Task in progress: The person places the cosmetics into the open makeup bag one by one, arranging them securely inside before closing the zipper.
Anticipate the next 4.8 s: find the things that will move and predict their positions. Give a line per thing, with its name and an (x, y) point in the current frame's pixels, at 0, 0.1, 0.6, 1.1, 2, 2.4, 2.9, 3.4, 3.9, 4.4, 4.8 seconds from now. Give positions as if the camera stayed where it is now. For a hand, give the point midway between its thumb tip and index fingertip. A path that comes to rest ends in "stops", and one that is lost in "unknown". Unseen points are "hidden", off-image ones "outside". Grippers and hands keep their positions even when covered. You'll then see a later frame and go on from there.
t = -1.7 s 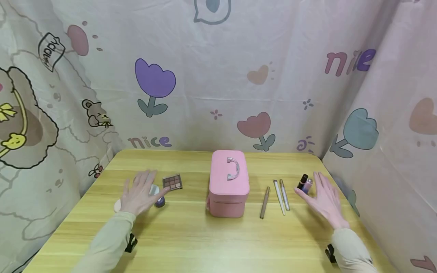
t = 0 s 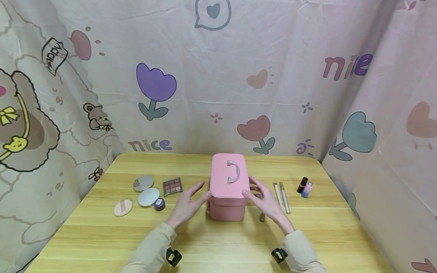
pink makeup case with hinged lid: (229, 187) (229, 187) (228, 186) (227, 186) (229, 185) (231, 183) (233, 182) (237, 182) (239, 184) stops
left hand: (202, 188) (203, 189) (207, 190) (206, 188) (213, 189) (215, 186) (221, 181) (231, 179) (237, 179) (219, 181) (208, 185)
right hand: (243, 185) (241, 186) (241, 187) (239, 185) (243, 186) (248, 185) (251, 181) (253, 179) (258, 177) (263, 176) (270, 176)

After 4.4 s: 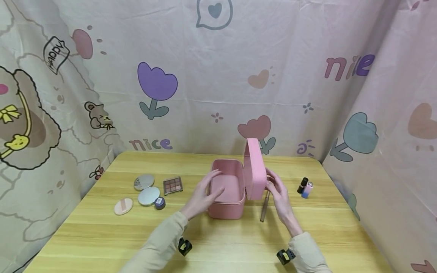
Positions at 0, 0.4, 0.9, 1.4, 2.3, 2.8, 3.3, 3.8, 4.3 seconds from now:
square eyeshadow palette: (173, 186) (173, 186) (173, 186) (173, 186) (173, 186) (173, 184) (173, 185) (173, 181) (180, 174)
left hand: (219, 181) (208, 184) (206, 186) (206, 186) (169, 181) (166, 186) (165, 187) (165, 182) (172, 175)
right hand: (263, 176) (270, 176) (273, 173) stops

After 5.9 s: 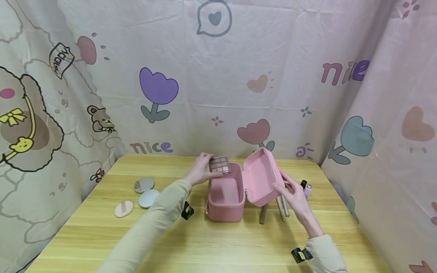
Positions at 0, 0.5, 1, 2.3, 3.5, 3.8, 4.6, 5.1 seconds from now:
square eyeshadow palette: (220, 165) (225, 170) (228, 174) (228, 187) stops
left hand: (214, 167) (220, 171) (223, 174) (225, 174) (179, 164) (162, 165) (139, 180) (139, 184)

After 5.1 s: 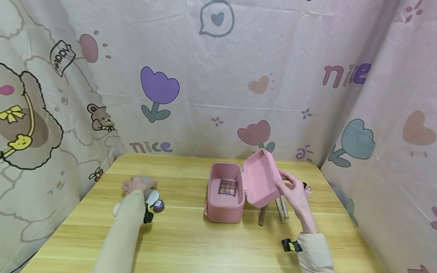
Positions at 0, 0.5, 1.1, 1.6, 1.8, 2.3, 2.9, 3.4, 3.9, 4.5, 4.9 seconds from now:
round silver compact mirror: (144, 184) (144, 183) (145, 181) (152, 174) (157, 173) (175, 169) (196, 166) (210, 168) (221, 170) (227, 174) (229, 176)
left hand: (138, 183) (137, 186) (138, 185) (145, 180) (151, 178) (170, 174) (192, 172) (206, 172) (217, 177) (224, 180) (226, 183)

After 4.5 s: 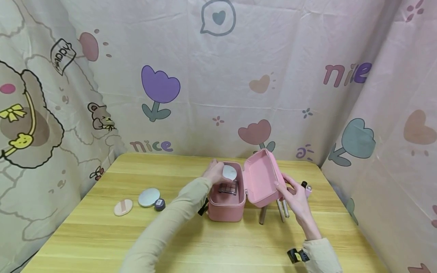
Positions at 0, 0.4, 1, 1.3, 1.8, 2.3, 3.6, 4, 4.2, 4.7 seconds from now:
round silver compact mirror: (228, 173) (230, 175) (229, 184) stops
left hand: (225, 179) (227, 182) (228, 180) (228, 179) (229, 172) (222, 167) (145, 176) (143, 186) (143, 188) (144, 190)

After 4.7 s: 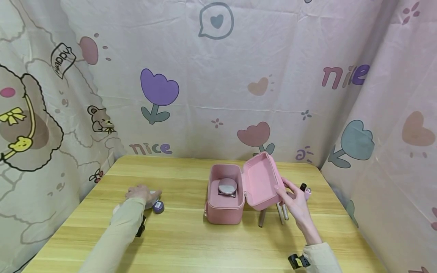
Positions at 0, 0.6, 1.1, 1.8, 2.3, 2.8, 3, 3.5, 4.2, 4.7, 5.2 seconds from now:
round silver compact mirror: (149, 199) (149, 197) (149, 196) (151, 185) (163, 177) (176, 171) (184, 169) (200, 167) (219, 169) (225, 172) (227, 175)
left hand: (143, 192) (144, 195) (145, 196) (146, 187) (161, 177) (172, 172) (181, 170) (198, 168) (217, 171) (222, 175) (225, 180)

